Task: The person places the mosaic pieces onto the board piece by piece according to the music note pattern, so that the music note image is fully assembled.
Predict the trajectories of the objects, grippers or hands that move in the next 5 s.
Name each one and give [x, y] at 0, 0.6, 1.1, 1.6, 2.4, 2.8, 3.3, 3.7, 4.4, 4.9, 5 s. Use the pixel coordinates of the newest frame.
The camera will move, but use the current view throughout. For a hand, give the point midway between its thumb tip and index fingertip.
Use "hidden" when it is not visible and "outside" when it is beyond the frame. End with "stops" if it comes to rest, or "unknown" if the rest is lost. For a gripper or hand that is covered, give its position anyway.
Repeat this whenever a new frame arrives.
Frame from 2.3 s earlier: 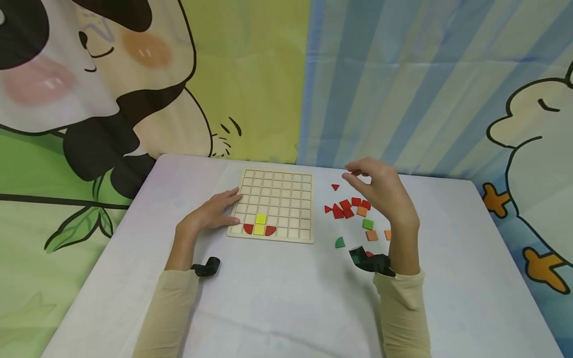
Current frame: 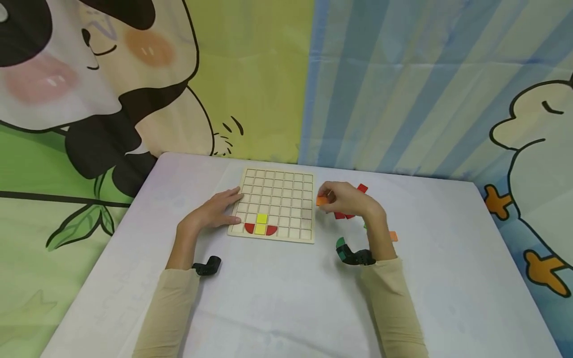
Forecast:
orange square tile: [322, 201] [278, 217] [274, 219] stops
right hand: [318, 205] [274, 222] [270, 224] [269, 225] [268, 225] [268, 225] [265, 225] [266, 224] [277, 212] [346, 177] [355, 172]

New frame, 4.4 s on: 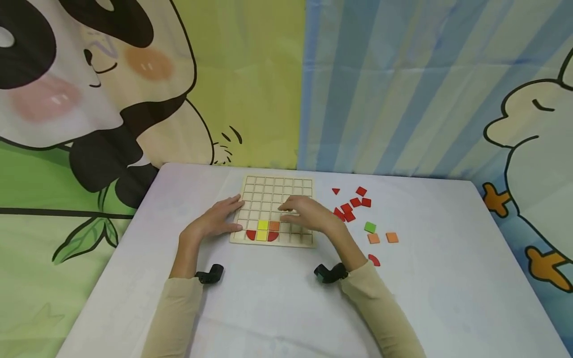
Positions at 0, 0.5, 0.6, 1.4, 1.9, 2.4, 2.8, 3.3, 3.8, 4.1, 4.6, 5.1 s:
orange square tile: [392, 238] [392, 238] [392, 238] [392, 238] [393, 237] [393, 233] [356, 223] [266, 224] [252, 223] stops
right hand: [278, 217] [344, 180] [353, 175] [390, 234] [388, 239] [388, 237] [349, 230] [262, 229] [247, 226] stops

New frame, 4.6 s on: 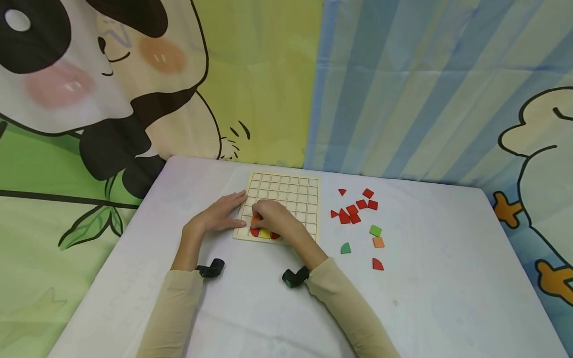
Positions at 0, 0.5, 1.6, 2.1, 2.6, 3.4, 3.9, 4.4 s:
right hand: [251, 225] [251, 224] [285, 188] [306, 178] [349, 171] [365, 198] [372, 229] [374, 223]

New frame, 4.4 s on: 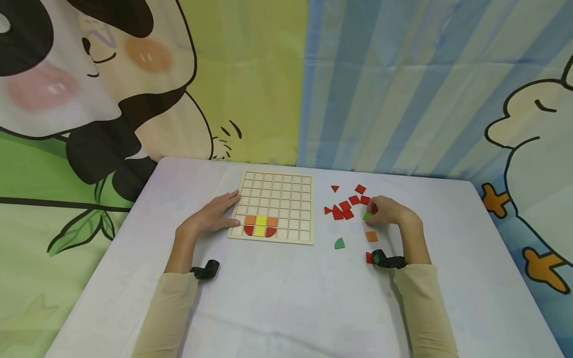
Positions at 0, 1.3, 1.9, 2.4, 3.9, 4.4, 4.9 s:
light green square tile: [368, 216] [274, 207] [273, 209] stops
right hand: [367, 219] [270, 211] [269, 216] [268, 217] [296, 204] [333, 246] [337, 249]

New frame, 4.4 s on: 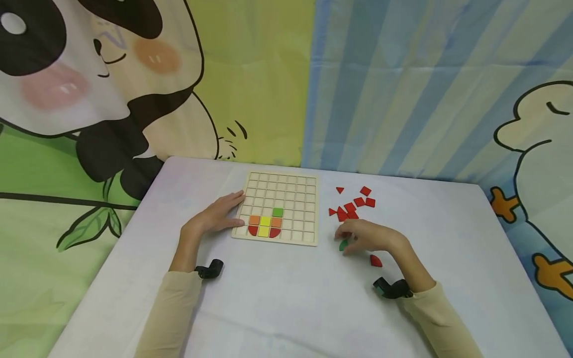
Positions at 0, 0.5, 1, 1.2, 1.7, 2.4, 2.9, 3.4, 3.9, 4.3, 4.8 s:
dark green quarter-circle tile: [344, 245] [343, 245] [344, 244] [342, 241] [312, 221] [266, 200] [266, 210] stops
right hand: [337, 247] [341, 251] [342, 249] [340, 247] [309, 226] [261, 201] [259, 206] [260, 208] [259, 210] stops

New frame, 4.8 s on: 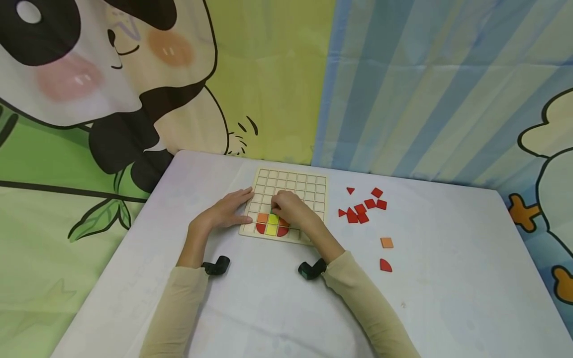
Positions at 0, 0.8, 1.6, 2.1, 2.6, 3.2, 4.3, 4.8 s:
red quarter-circle tile: [385, 266] [385, 266] [385, 266] [385, 266] [384, 263] [373, 237] [362, 234] [358, 233]
right hand: [269, 213] [284, 195] [343, 183] [377, 244] [376, 250] [370, 241] [357, 237] [356, 237]

